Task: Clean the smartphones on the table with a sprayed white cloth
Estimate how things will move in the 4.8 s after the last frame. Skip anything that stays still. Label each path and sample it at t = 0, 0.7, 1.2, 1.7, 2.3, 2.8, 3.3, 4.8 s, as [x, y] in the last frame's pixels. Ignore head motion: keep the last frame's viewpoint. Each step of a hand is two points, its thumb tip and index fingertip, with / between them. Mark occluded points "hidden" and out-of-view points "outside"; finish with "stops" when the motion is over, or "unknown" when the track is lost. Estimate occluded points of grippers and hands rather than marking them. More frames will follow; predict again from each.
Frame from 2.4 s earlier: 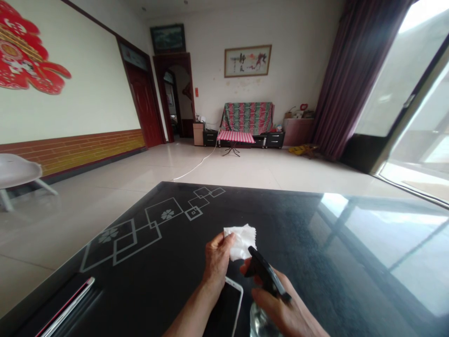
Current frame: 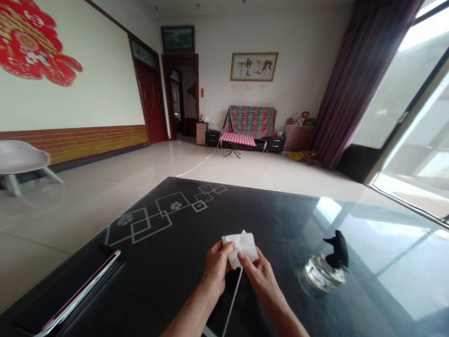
white cloth: [241, 248] [245, 242] [263, 250] [265, 248] [260, 258] [250, 265] [257, 257] [244, 234]
white-framed smartphone: [224, 300] [224, 300] [225, 293] [232, 287] [234, 279] [233, 280] [237, 267] [235, 255]
left hand: [235, 241]/[236, 240] [233, 244]/[232, 243] [223, 298]/[219, 263] [224, 318]/[226, 268] [222, 303]/[221, 255] [216, 304]/[220, 258] [228, 289]/[228, 247] [225, 279]/[230, 248]
right hand: [240, 253]/[240, 243] [244, 243]/[242, 234] [263, 250]/[263, 247] [266, 250]/[264, 246] [263, 263]/[258, 253] [262, 271]/[248, 257] [263, 263]/[256, 250] [253, 241]/[244, 228]

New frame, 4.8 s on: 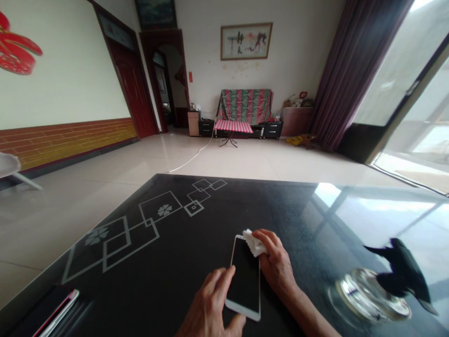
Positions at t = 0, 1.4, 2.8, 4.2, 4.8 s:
white cloth: [254, 243] [236, 279] [239, 242] [239, 294] [254, 241]
left hand: [234, 314]/[237, 267] [229, 309]/[235, 296] [230, 307]/[235, 298] [231, 304]/[237, 297] [232, 302]/[238, 295]
right hand: [266, 252]/[253, 236] [244, 285]/[236, 289] [244, 246]/[237, 245] [249, 301]/[238, 304] [259, 245]/[251, 244]

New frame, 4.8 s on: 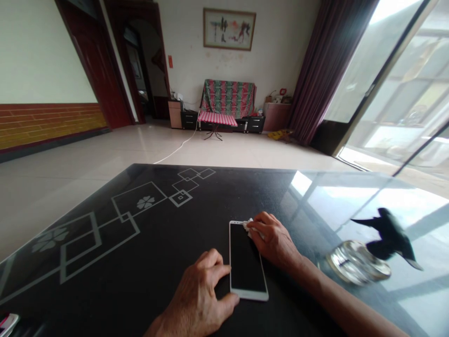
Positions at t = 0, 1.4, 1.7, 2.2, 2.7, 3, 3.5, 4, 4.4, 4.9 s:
white cloth: [248, 226] [232, 263] [234, 251] [235, 243] [236, 259] [234, 232] [239, 271] [238, 253] [239, 263] [237, 257]
right hand: [254, 230]/[245, 229] [242, 273]/[239, 279] [242, 257]/[236, 260] [244, 250]/[234, 249] [244, 258]/[234, 260] [241, 232]/[232, 227] [252, 274]/[245, 283] [249, 262]/[237, 255] [252, 261]/[245, 269] [250, 264]/[247, 276]

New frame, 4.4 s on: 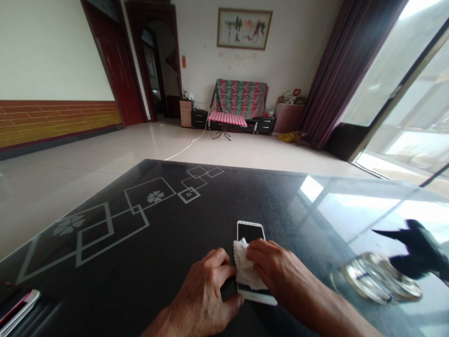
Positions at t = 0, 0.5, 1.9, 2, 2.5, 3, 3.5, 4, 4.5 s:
white cloth: [246, 264] [244, 258] [241, 240] [239, 231] [247, 281] [246, 230] [256, 283] [256, 230] [258, 288]
right hand: [259, 264]/[252, 271] [257, 266]/[254, 278] [251, 245]/[239, 243] [248, 237]/[237, 238] [265, 294]/[247, 292] [257, 238]/[246, 236] [272, 298]/[255, 293] [265, 235]/[255, 234] [275, 304]/[261, 307]

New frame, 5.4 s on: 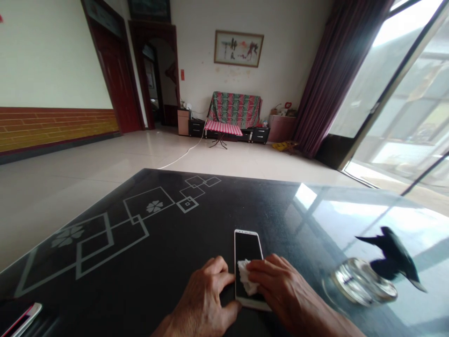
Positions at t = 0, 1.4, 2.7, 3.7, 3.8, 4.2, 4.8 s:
white cloth: [246, 276] [235, 248] [247, 284] [253, 294] [254, 294] [250, 241] [255, 296]
right hand: [261, 282]/[247, 287] [246, 256]/[234, 253] [265, 303]/[247, 298] [270, 310]/[252, 304] [271, 308]/[253, 302] [260, 246]/[248, 241] [270, 309]/[253, 309]

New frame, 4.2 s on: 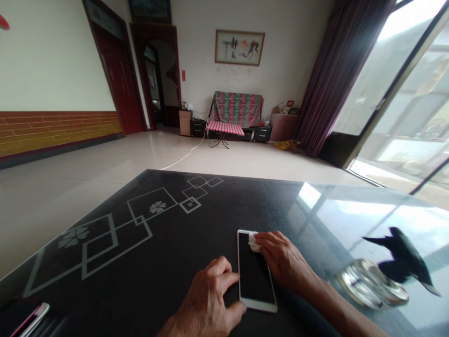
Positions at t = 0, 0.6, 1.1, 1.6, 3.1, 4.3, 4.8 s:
white cloth: [254, 242] [259, 298] [242, 246] [247, 251] [250, 241] [242, 251] [253, 241]
right hand: [264, 247]/[252, 242] [275, 312]/[258, 311] [255, 253]/[244, 255] [257, 256]/[246, 253] [258, 248]/[245, 243] [252, 256]/[240, 258] [264, 245]/[251, 247]

